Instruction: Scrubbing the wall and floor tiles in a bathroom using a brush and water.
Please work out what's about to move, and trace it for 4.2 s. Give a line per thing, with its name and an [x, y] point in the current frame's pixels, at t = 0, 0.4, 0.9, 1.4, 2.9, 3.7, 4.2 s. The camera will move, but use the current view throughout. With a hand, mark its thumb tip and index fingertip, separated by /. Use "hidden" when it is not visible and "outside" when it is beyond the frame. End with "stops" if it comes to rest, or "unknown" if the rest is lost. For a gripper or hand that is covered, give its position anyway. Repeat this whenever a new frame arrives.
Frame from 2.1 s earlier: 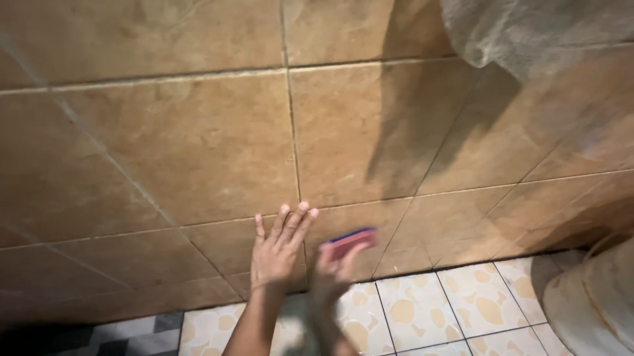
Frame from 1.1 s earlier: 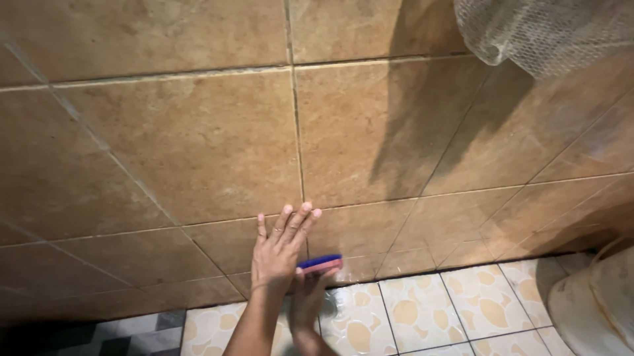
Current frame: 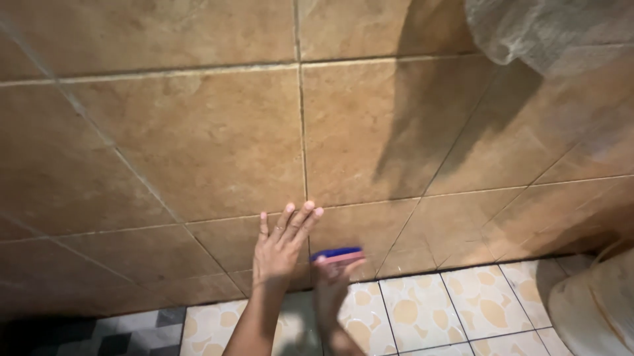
pink scrub brush with blue bristles: [338, 257] [417, 252] [364, 254] [497, 228] [520, 231] [485, 280] [439, 273]
left hand: [310, 256]/[317, 211] [287, 238]/[318, 210] [298, 241]/[322, 214] [377, 235]/[392, 203] [481, 259]/[470, 229] [496, 287]/[488, 287] [450, 268]/[438, 263]
right hand: [321, 259]/[365, 260] [403, 247]/[446, 259] [350, 261]/[389, 254] [477, 229]/[515, 231] [516, 229]/[531, 219] outside outside

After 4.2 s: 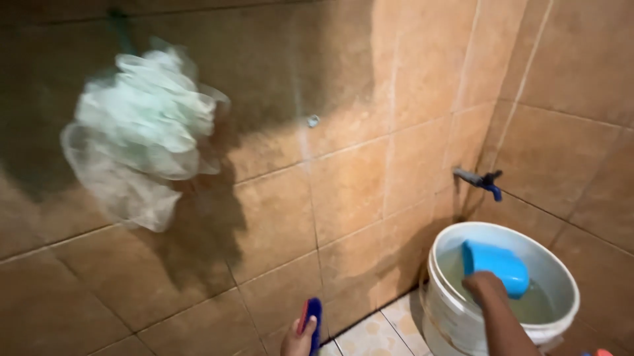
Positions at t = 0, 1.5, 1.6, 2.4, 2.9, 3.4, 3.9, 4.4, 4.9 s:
pink scrub brush with blue bristles: [311, 324] hidden outside [324, 288] [272, 228] [233, 274] [149, 322] [113, 337] outside
blue plastic water dipper: [494, 268] outside outside [385, 244] [320, 211] [334, 294] [133, 311] outside outside
left hand: [316, 317]/[311, 316] outside outside [320, 286]/[323, 282] [266, 220]/[266, 215] [229, 269]/[226, 262] [146, 310]/[140, 311] [101, 332]/[106, 331] outside
right hand: [467, 283]/[474, 285] outside outside [379, 280]/[376, 281] [359, 194]/[347, 202] [330, 271]/[334, 292] [146, 291]/[148, 316] outside outside

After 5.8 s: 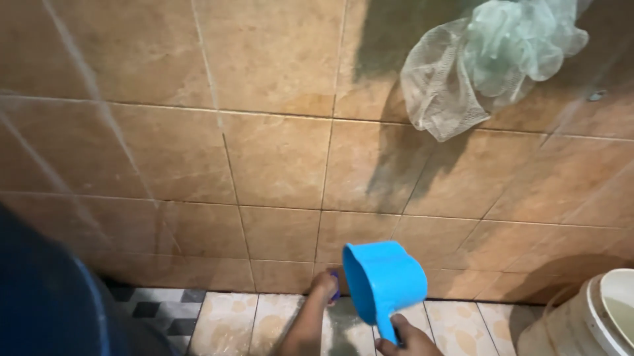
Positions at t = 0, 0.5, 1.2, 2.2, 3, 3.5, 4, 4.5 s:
pink scrub brush with blue bristles: [335, 286] [374, 298] [423, 341] [453, 322] [451, 336] outside outside outside
blue plastic water dipper: [383, 281] [424, 277] [489, 301] outside outside stops
left hand: [334, 268]/[336, 268] [381, 276]/[382, 279] [429, 323]/[439, 327] [448, 310]/[459, 315] [444, 324]/[447, 318] [460, 355]/[457, 335] [391, 347]/[387, 325] outside/[407, 346]
right hand: [380, 342]/[385, 326] [454, 338]/[448, 320] [483, 331]/[477, 323] outside [467, 338]/[463, 312] outside outside outside

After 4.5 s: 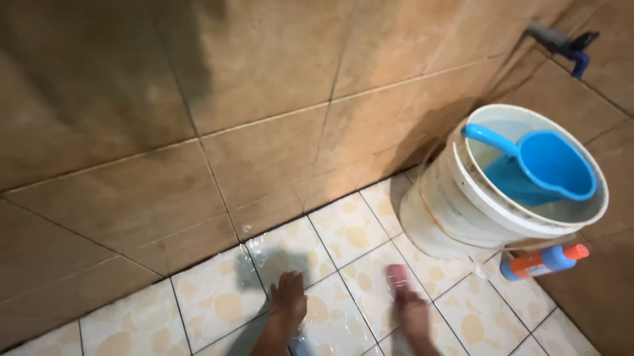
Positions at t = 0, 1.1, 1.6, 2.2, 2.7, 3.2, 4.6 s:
pink scrub brush with blue bristles: [398, 282] [440, 286] [318, 275] [262, 327] [253, 310] [244, 295] [253, 272]
left hand: [306, 297]/[301, 274] [330, 302]/[335, 277] [215, 323]/[204, 299] outside outside outside outside
right hand: [399, 295]/[404, 292] [436, 303]/[446, 287] [327, 278]/[319, 282] [263, 327]/[265, 324] unknown

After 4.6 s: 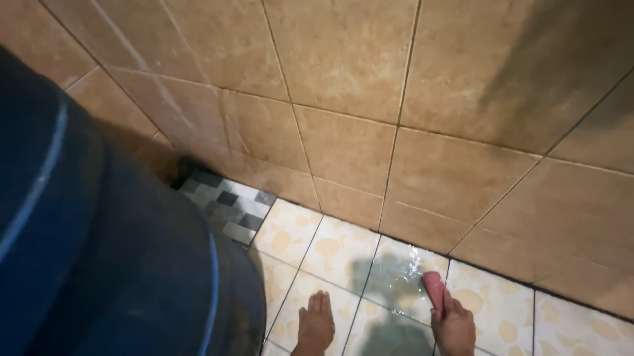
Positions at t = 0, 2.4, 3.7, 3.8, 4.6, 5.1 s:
pink scrub brush with blue bristles: [435, 292] [374, 338] [482, 355] [541, 352] [502, 348] [544, 355]
left hand: [330, 325]/[324, 294] [310, 339]/[291, 305] outside/[386, 325] outside/[385, 323] outside/[408, 339] outside/[402, 347]
right hand: [431, 308]/[438, 293] outside outside outside [507, 350]/[498, 344] outside

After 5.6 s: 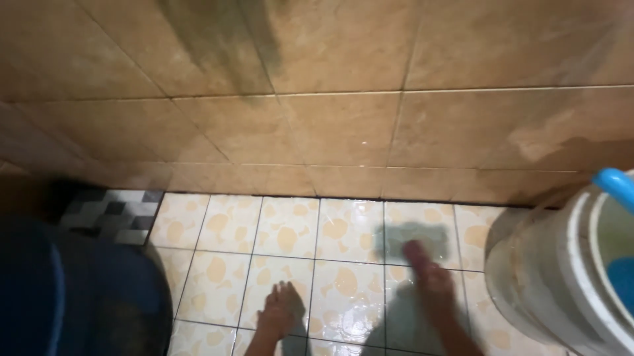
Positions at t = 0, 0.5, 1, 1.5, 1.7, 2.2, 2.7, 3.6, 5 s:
pink scrub brush with blue bristles: [417, 257] [362, 308] [440, 257] [246, 264] [233, 243] [235, 265] [417, 218] [378, 243] [333, 249]
left hand: [294, 313]/[284, 283] [315, 291]/[303, 256] [258, 289]/[251, 259] [235, 287]/[206, 274] [234, 292]/[201, 276] [236, 294]/[207, 276] [280, 276]/[267, 248] [318, 273]/[320, 255] [247, 333]/[214, 313]
right hand: [421, 269]/[418, 267] [372, 312]/[379, 304] [430, 272]/[442, 258] [261, 259]/[249, 259] [241, 239]/[243, 236] [245, 263]/[234, 264] [411, 232]/[415, 211] [381, 258]/[385, 250] [341, 259]/[341, 258]

